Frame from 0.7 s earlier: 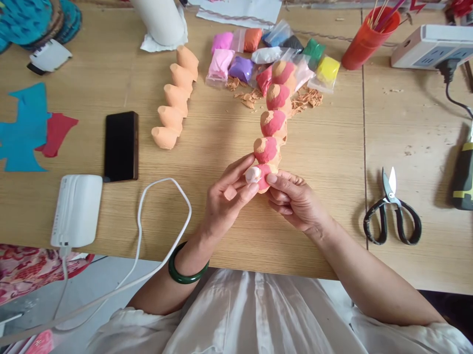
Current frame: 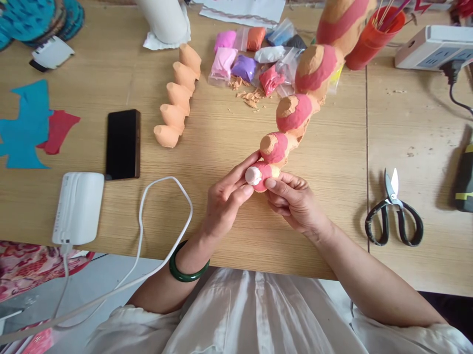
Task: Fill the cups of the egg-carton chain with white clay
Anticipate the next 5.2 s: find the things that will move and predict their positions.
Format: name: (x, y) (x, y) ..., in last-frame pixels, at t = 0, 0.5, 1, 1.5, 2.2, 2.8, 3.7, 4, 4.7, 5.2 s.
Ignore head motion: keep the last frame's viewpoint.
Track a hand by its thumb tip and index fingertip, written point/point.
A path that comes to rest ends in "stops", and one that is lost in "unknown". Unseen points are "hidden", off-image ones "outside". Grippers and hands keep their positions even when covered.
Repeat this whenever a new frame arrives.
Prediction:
pink and orange egg-carton chain: (295, 114) (281, 120) (291, 115) (292, 129) (297, 120) (292, 116) (295, 126) (306, 125) (303, 136) (301, 142)
flattened white clay piece: (253, 176) (251, 178) (247, 181) (241, 182) (251, 178) (250, 181) (245, 189) (246, 183) (243, 184) (240, 184)
left hand: (253, 183)/(257, 154) (257, 182)/(259, 157) (256, 185)/(256, 161) (249, 181)/(254, 169) (255, 190)/(257, 154) (257, 188)/(259, 164) (242, 180)/(250, 176) (255, 193)/(257, 168) (253, 189)/(254, 173) (252, 186)/(253, 175)
right hand: (264, 177)/(266, 190) (263, 179)/(267, 191) (256, 187)/(259, 196) (247, 194)/(253, 201) (261, 180)/(266, 191) (260, 184)/(264, 193) (251, 192)/(254, 199) (253, 189)/(258, 195) (247, 195)/(264, 202) (247, 198)/(264, 204)

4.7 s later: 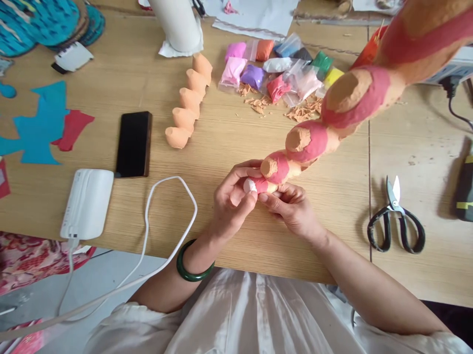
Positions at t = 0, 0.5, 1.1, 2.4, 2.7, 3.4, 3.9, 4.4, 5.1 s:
pink and orange egg-carton chain: (309, 142) (307, 147) (300, 127) (311, 155) (310, 140) (311, 150) (310, 127) (328, 108) (338, 122)
flattened white clay piece: (250, 186) (248, 186) (259, 189) (249, 189) (256, 191) (257, 194) (265, 191) (300, 184) (297, 196)
left hand: (259, 191)/(260, 176) (259, 188)/(260, 177) (258, 179)/(262, 159) (256, 188)/(258, 158) (249, 182)/(256, 154) (261, 182)/(269, 163) (250, 171)/(265, 157) (306, 175)/(301, 179) (295, 189)/(288, 191)
right hand: (254, 196)/(269, 204) (254, 199)/(269, 205) (267, 191)/(268, 195) (259, 195)/(276, 205) (263, 192)/(266, 196) (262, 193)/(276, 200) (276, 187)/(281, 192) (314, 179)/(309, 182) (307, 190)/(297, 190)

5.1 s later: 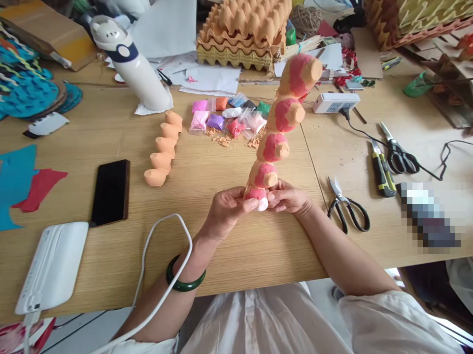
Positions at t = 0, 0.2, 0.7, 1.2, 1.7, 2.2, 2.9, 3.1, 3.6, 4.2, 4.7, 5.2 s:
pink and orange egg-carton chain: (274, 148) (274, 147) (268, 151) (263, 150) (245, 147) (240, 152) (251, 151) (258, 153) (257, 146) (252, 153) (255, 153) (267, 142)
flattened white clay piece: (262, 205) (263, 204) (260, 209) (256, 207) (251, 199) (247, 202) (247, 186) (248, 183) (262, 191) (254, 199) (256, 201) (259, 192)
left hand: (258, 199)/(256, 202) (255, 196)/(254, 203) (256, 200)/(258, 204) (251, 195)/(256, 199) (249, 189)/(252, 188) (251, 187)/(251, 188) (257, 189)/(254, 173) (253, 184)/(250, 169) (263, 205)/(261, 173) (263, 208)/(265, 184) (264, 208)/(266, 177) (244, 182)/(247, 166)
right hand: (267, 198)/(263, 200) (266, 197)/(266, 200) (265, 203)/(264, 204) (261, 202)/(263, 202) (256, 192)/(262, 195) (251, 199)/(260, 197) (255, 181)/(268, 189) (257, 179)/(271, 188) (272, 183)/(273, 194) (263, 190)/(263, 196) (263, 192)/(265, 200) (268, 185)/(271, 192)

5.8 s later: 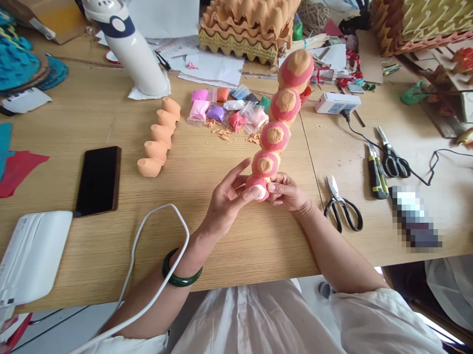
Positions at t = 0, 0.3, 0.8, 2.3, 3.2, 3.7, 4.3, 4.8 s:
pink and orange egg-carton chain: (276, 137) (263, 142) (257, 142) (271, 149) (235, 182) (220, 180) (223, 176) (189, 167)
flattened white clay piece: (259, 193) (253, 200) (246, 189) (262, 206) (239, 220) (217, 221) hidden hidden
left hand: (258, 189)/(252, 161) (259, 187)/(261, 177) (256, 183)/(255, 172) (257, 191)/(258, 161) (247, 206)/(240, 216) (216, 197)/(206, 182) (226, 198)/(213, 168) (193, 192)/(182, 166)
right hand: (267, 186)/(267, 191) (262, 192)/(267, 196) (254, 184)/(264, 190) (272, 197)/(271, 203) (261, 185)/(257, 180) (259, 165)/(260, 170) (224, 286)/(219, 293) (256, 124)/(256, 131)

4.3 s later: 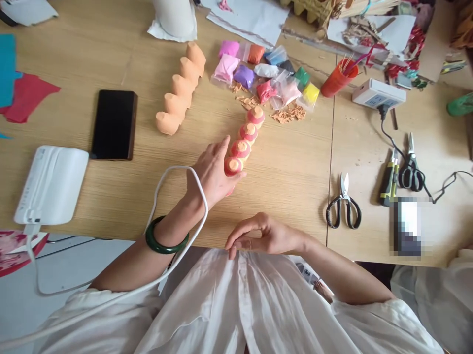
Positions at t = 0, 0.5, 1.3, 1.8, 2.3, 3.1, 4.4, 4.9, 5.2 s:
pink and orange egg-carton chain: (241, 150) (213, 134) (233, 143) (186, 102) (199, 108) (257, 158) (254, 147) stops
left hand: (240, 173)/(233, 140) (212, 160)/(205, 130) (235, 164)/(229, 140) (196, 139)/(174, 97) (206, 143)/(195, 105) (254, 173)/(243, 148) (257, 168)/(260, 169) (263, 173)/(263, 164) (260, 169)/(262, 170)
right hand: (231, 248)/(225, 253) (292, 100)/(288, 108) (253, 183)/(251, 184) (253, 141)/(248, 145) (261, 113)/(256, 120) (264, 161)/(262, 159) (262, 170)/(261, 166) (262, 169)/(263, 171) (261, 172)/(262, 171)

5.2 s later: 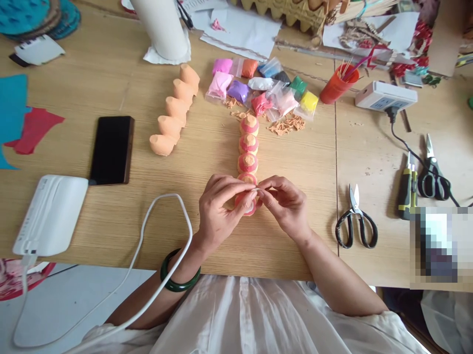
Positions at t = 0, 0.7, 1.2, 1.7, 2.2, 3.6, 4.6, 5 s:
pink and orange egg-carton chain: (248, 163) (248, 163) (248, 163) (248, 163) (248, 163) (249, 163) (272, 158) (273, 162)
small bit of white clay: (256, 190) (243, 180) (245, 179) hidden hidden (252, 181) (263, 182) (260, 187)
left hand: (255, 188)/(257, 189) (242, 181)/(243, 184) (244, 180)/(250, 173) (245, 181)/(256, 175) (247, 184)/(256, 176) (246, 181)/(240, 167) (261, 174)/(268, 159) (261, 180)/(267, 162)
right hand: (256, 192)/(257, 190) (264, 186)/(261, 186) (265, 175)/(266, 176) (264, 176)/(263, 178) (261, 177)/(261, 180) (259, 186)/(258, 180) (275, 173)/(275, 185) (272, 179)/(275, 188)

